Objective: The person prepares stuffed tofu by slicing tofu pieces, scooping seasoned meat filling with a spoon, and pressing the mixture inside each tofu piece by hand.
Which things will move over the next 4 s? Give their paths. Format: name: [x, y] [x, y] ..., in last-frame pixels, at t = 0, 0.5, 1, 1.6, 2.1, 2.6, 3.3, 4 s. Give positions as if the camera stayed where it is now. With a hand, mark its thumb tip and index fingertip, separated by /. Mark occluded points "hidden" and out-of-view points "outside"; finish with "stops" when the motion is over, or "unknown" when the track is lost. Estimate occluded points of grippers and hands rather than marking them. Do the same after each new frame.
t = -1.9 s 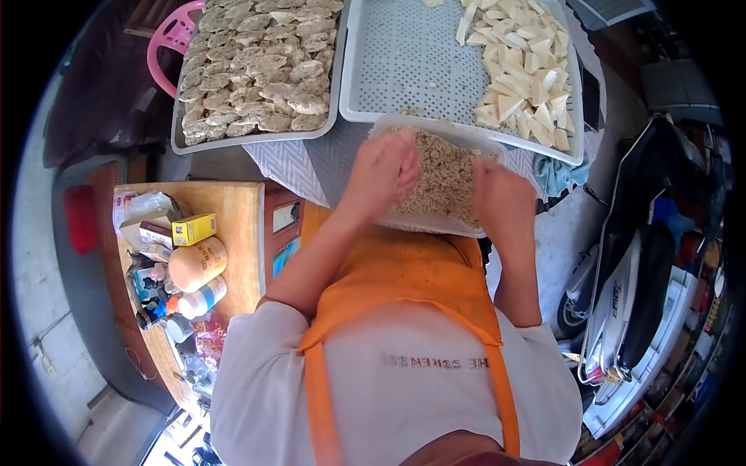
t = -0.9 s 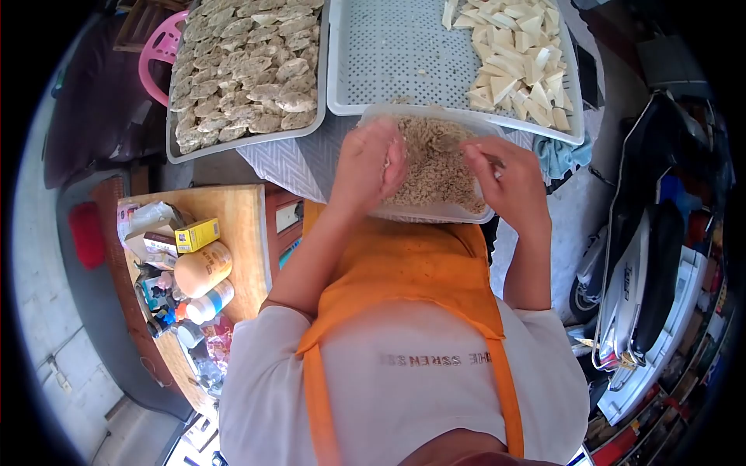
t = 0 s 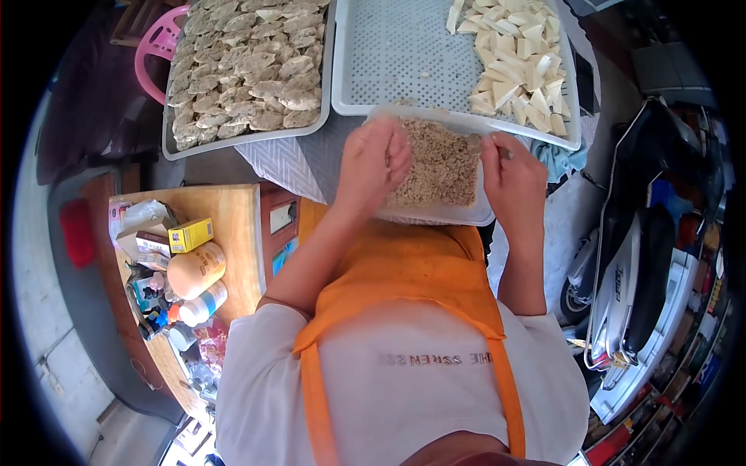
metal spoon: [487, 147] [423, 200] [429, 175] [442, 191] [425, 180] [435, 171] [492, 160] [484, 183]
triangular tofu piece: [388, 155] [381, 154] [370, 151] [380, 152] [381, 151] [384, 155] [402, 157] [429, 149]
left hand: [384, 114]/[398, 148] [371, 112]/[382, 153] [343, 111]/[368, 152] [363, 111]/[385, 150] [363, 109]/[386, 147] [365, 113]/[377, 158] [401, 115]/[404, 160] [424, 120]/[442, 127]
right hand: [486, 144]/[488, 152] [432, 199]/[428, 194] [428, 179]/[425, 171] [441, 185]/[437, 185] [416, 181]/[412, 188] [431, 169]/[424, 183] [492, 154]/[482, 156] [473, 173]/[475, 175]

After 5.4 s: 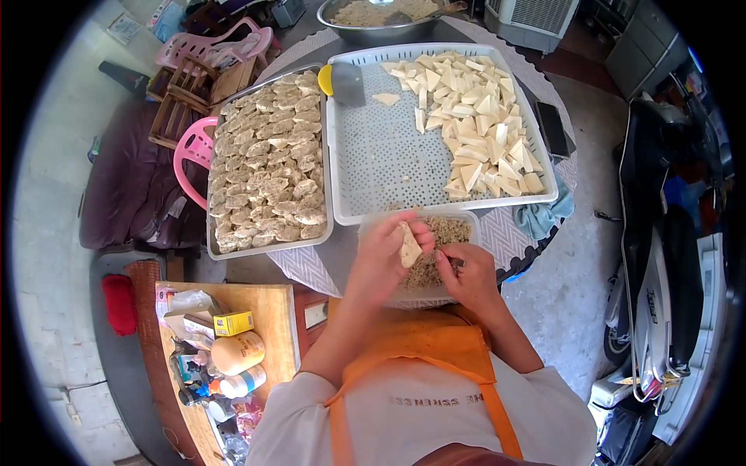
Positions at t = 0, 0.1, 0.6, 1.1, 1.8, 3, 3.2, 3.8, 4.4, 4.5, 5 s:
metal spoon: [452, 261] [453, 261] [453, 260] [453, 261] [481, 248] [453, 262] stops
triangular tofu piece: [408, 245] [400, 251] [394, 255] [392, 257] [419, 244] [388, 265] [395, 257] [390, 254] [391, 248] [399, 242] [389, 242]
left hand: [389, 214]/[408, 214] [388, 219]/[403, 225] [381, 222]/[391, 250] [386, 228]/[392, 253] [419, 252]/[423, 235] [383, 234]/[392, 259] [399, 237]/[407, 246] [382, 228]/[394, 254] [390, 232]/[403, 236] [388, 224]/[403, 221] [376, 219]/[394, 224]
right hand: [442, 256]/[446, 257] [442, 256]/[446, 258] [442, 256]/[446, 257] [441, 257]/[444, 258] [474, 239]/[462, 247] [442, 255]/[443, 258] stops

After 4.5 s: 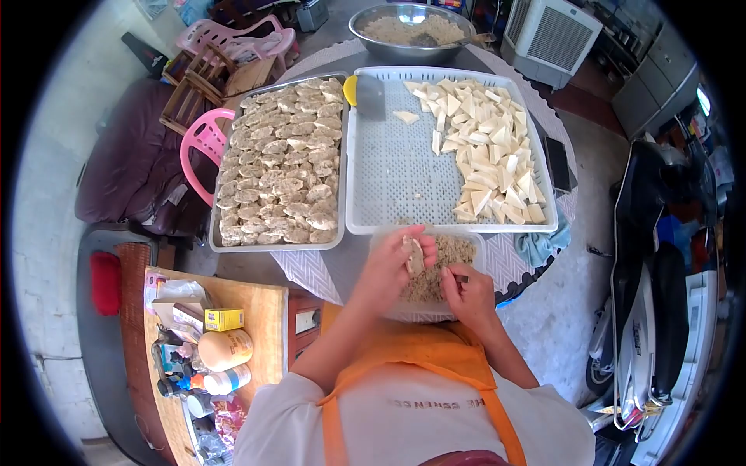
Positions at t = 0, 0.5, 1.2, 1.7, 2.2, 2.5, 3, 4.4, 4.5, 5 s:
metal spoon: [458, 277] [458, 278] [458, 279] [460, 278] [459, 279] [459, 281] [460, 279] [464, 273] [462, 281] [444, 297]
triangular tofu piece: [413, 255] [405, 254] [392, 268] [396, 267] [389, 273] [355, 234] [297, 158] hidden hidden hidden
triangular tofu piece: hidden hidden hidden hidden hidden hidden hidden [383, 247] [390, 256] [404, 258]
left hand: [406, 237]/[418, 235] [395, 231]/[411, 237] [388, 236]/[400, 249] [390, 240]/[398, 251] [389, 241]/[390, 264] [356, 216]/[361, 231] [304, 160]/[305, 149] [388, 247]/[394, 218] [392, 255]/[399, 225] [404, 260]/[419, 233]
right hand: [449, 271]/[449, 275] [445, 274]/[448, 276] [449, 271]/[449, 275] [448, 271]/[447, 276] [446, 272]/[445, 277] [445, 273]/[444, 276] [446, 273]/[448, 277] [464, 272]/[458, 271] [463, 279]/[456, 276] [437, 295]/[434, 286]

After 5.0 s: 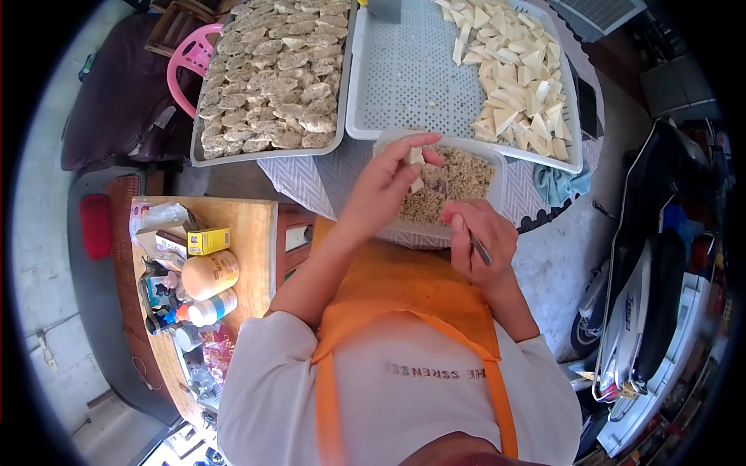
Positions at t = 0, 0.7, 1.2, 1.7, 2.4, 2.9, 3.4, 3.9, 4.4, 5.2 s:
metal spoon: [463, 221] [451, 164] [478, 177] [506, 201] [485, 195] [478, 184] [477, 161] [465, 173] [494, 177] [471, 181]
triangular tofu piece: [416, 168] [396, 160] [433, 169] [421, 161] [426, 168] [429, 173] [421, 170] [403, 165] [434, 162] [426, 167]
left hand: [415, 170]/[436, 140] [395, 162]/[411, 142] [431, 167]/[446, 152] [429, 158]/[441, 154] [428, 141]/[429, 173] [435, 182]/[436, 162] [430, 176]/[434, 159] [399, 144]/[416, 157] [436, 153]/[448, 158] [403, 136]/[436, 154]
right hand: [455, 217]/[453, 205] [446, 160]/[433, 170] [472, 168]/[459, 171] [513, 185]/[499, 195] [510, 182]/[495, 190] [507, 165]/[490, 170] [497, 146]/[480, 152] [461, 166]/[453, 175] [493, 166]/[481, 173] [470, 172]/[459, 173]

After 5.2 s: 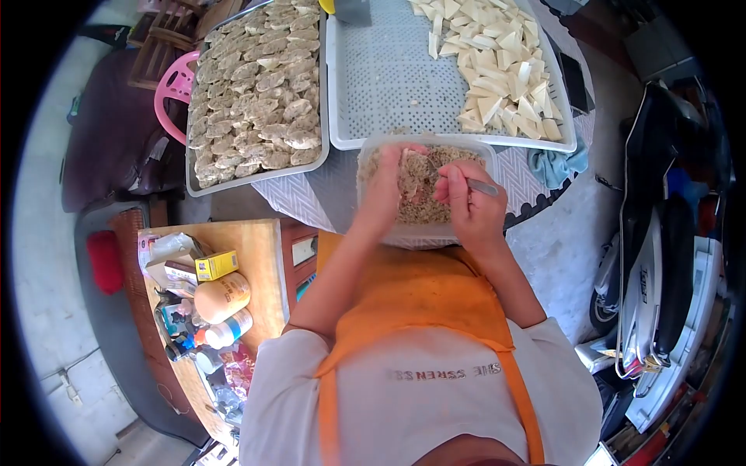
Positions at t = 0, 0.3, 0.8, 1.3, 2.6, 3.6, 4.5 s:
metal spoon: [458, 178] [487, 168] [476, 180] [472, 183] stops
triangular tofu piece: [413, 170] [408, 169] [402, 172] [396, 174] [398, 168] [404, 186] [414, 177]
left hand: [384, 142]/[421, 154] [409, 157]/[419, 162] [406, 154]/[420, 176] [394, 145]/[403, 179] [385, 140]/[408, 144] [399, 148]/[420, 162] [392, 141]/[419, 145]
right hand: [455, 170]/[445, 172] [505, 163]/[486, 164] [463, 174]/[455, 179] [460, 177]/[454, 184] [458, 180]/[454, 185] stops

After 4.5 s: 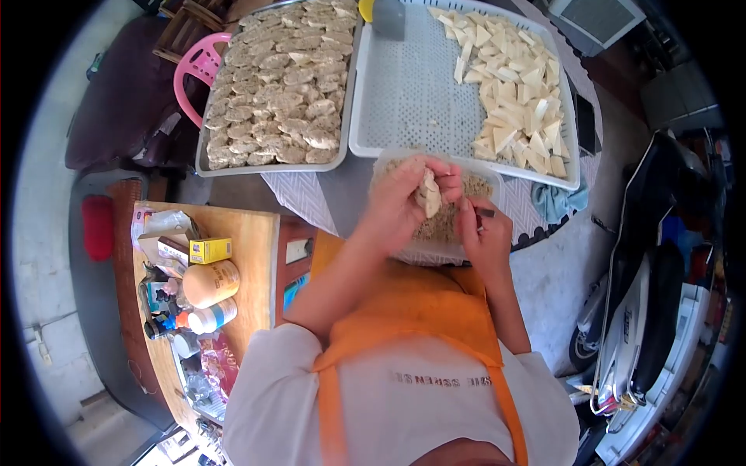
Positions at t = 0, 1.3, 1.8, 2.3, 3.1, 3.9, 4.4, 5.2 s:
metal spoon: [477, 211] [503, 210] [488, 210] stops
triangular tofu piece: [429, 192] [432, 189] [404, 200] [404, 202] [403, 205] [407, 205] [417, 187] [422, 185]
left hand: [414, 155]/[438, 163] [432, 202]/[437, 176] [403, 160]/[408, 192] [408, 162]/[409, 189] [403, 159]/[405, 194] [408, 161]/[410, 191] [408, 155]/[432, 170] [412, 153]/[436, 153]
right hand: [465, 204]/[463, 208] [516, 201]/[498, 204] [502, 201]/[487, 206] [479, 202]/[469, 207] [474, 205]/[465, 211] stops

